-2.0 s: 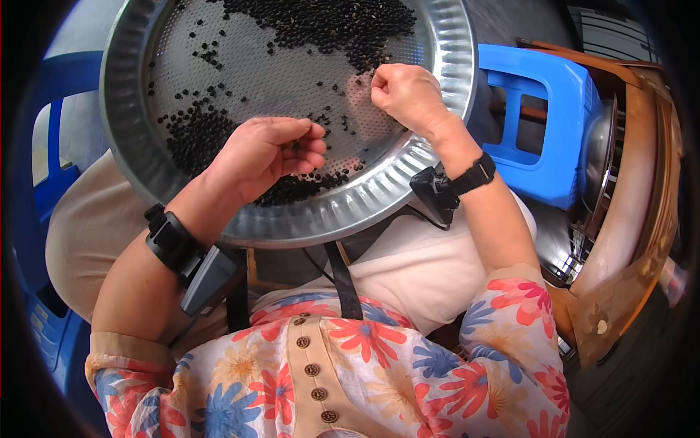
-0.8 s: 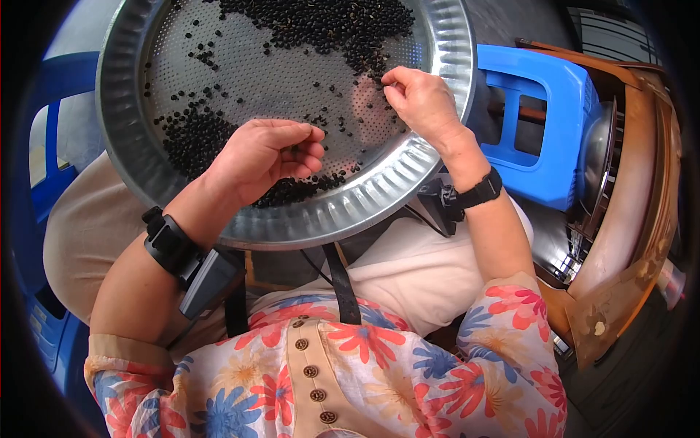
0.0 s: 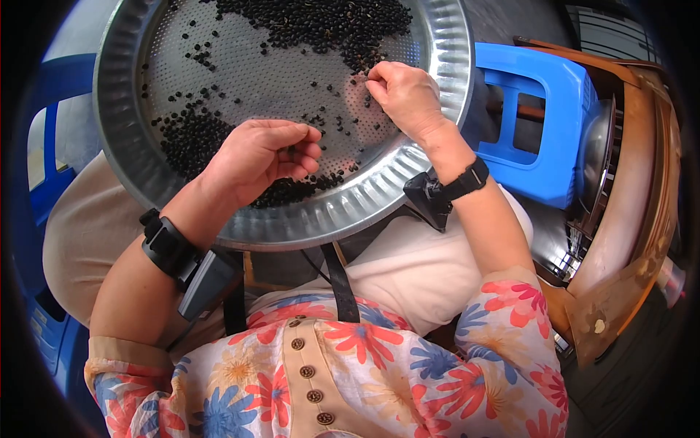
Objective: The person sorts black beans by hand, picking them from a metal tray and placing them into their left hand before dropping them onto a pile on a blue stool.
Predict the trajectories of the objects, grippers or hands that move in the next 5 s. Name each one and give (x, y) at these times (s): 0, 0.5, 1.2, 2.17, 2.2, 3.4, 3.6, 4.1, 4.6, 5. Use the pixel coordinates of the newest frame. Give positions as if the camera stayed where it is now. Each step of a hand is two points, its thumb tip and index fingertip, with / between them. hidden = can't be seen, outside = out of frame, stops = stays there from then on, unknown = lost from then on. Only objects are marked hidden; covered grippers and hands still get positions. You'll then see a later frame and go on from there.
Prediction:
handful of black beans: (288, 149) (285, 148) (289, 148) (290, 150) (290, 149) (279, 144) (273, 138) (264, 125) (245, 82) (253, 89)
right hand: (373, 81)/(375, 80) (302, 151)/(314, 148) (387, 80)/(391, 76) (396, 85)/(395, 85) (397, 86)/(396, 86) (348, 115)/(353, 112) (349, 125)/(352, 120) (328, 110)/(334, 109) (354, 84)/(347, 73) (389, 98)/(386, 92)

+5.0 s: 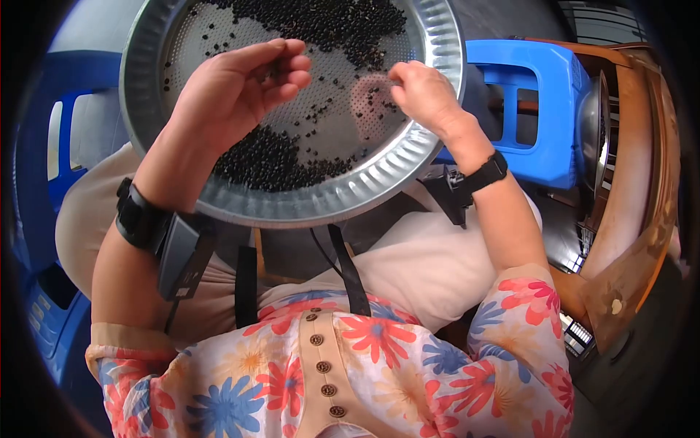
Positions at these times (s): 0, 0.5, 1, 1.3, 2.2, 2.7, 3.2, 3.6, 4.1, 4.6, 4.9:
handful of black beans: (271, 72) (296, 87) (281, 78) (280, 80) (290, 101) (290, 92) (290, 96) (292, 99) (290, 103) (297, 114) (293, 110)
left hand: (275, 42)/(300, 49) (297, 59)/(321, 69) (284, 48)/(308, 57) (285, 51)/(308, 59) (296, 74)/(315, 83) (298, 64)/(316, 75) (298, 70)/(317, 80) (300, 72)/(318, 83) (298, 77)/(316, 86) (300, 89)/(319, 100) (299, 87)/(316, 96)
right hand: (389, 88)/(387, 84) (366, 107)/(361, 108) (343, 81)/(339, 77) (338, 84)/(339, 83) (357, 63)/(346, 54) (380, 55)/(374, 52) (370, 67)/(368, 65) (358, 65)/(359, 63) (367, 56)/(368, 61) (320, 99)/(322, 99) (364, 69)/(362, 71)

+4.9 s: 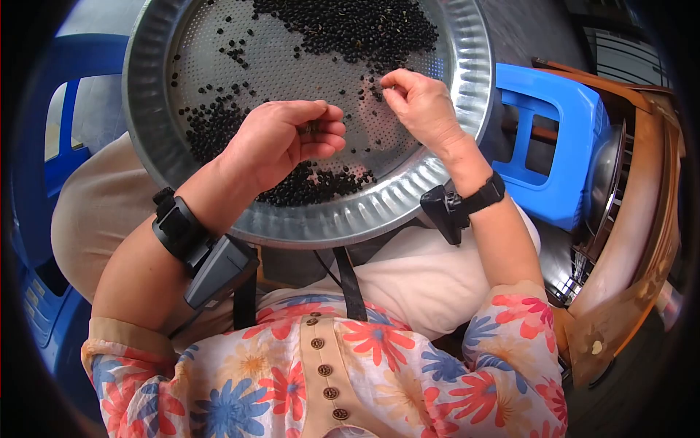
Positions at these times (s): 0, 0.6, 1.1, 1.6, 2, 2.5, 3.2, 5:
handful of black beans: (310, 128) (304, 139) (286, 148) (280, 142) (299, 141) (302, 145) (286, 140) hidden
left hand: (318, 103)/(336, 115) (317, 115)/(332, 129) (299, 124)/(316, 135) (289, 116)/(307, 126) (308, 115)/(324, 126) (315, 122)/(328, 135) (298, 118)/(315, 129) unknown
right hand: (389, 88)/(387, 89) (371, 94)/(375, 95) (320, 87)/(326, 88) (298, 130)/(305, 125) (372, 97)/(373, 83) (347, 97)/(346, 98) (316, 121)/(327, 120) (395, 86)/(392, 79)

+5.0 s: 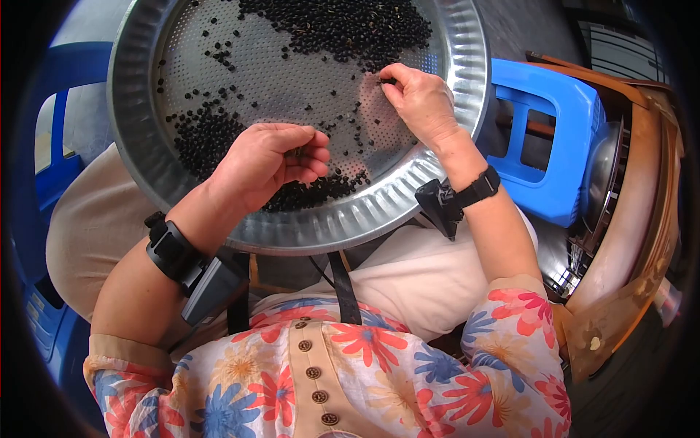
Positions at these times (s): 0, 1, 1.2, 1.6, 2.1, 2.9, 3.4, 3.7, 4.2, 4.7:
right hand: (387, 84)/(384, 78) (374, 83)/(376, 87) (375, 83)/(380, 81) (318, 141)/(326, 139) (401, 89)/(397, 87) (362, 116)/(361, 114) (336, 131)/(343, 131) (347, 124)/(356, 124) (372, 108)/(375, 108) (363, 110)/(367, 108)

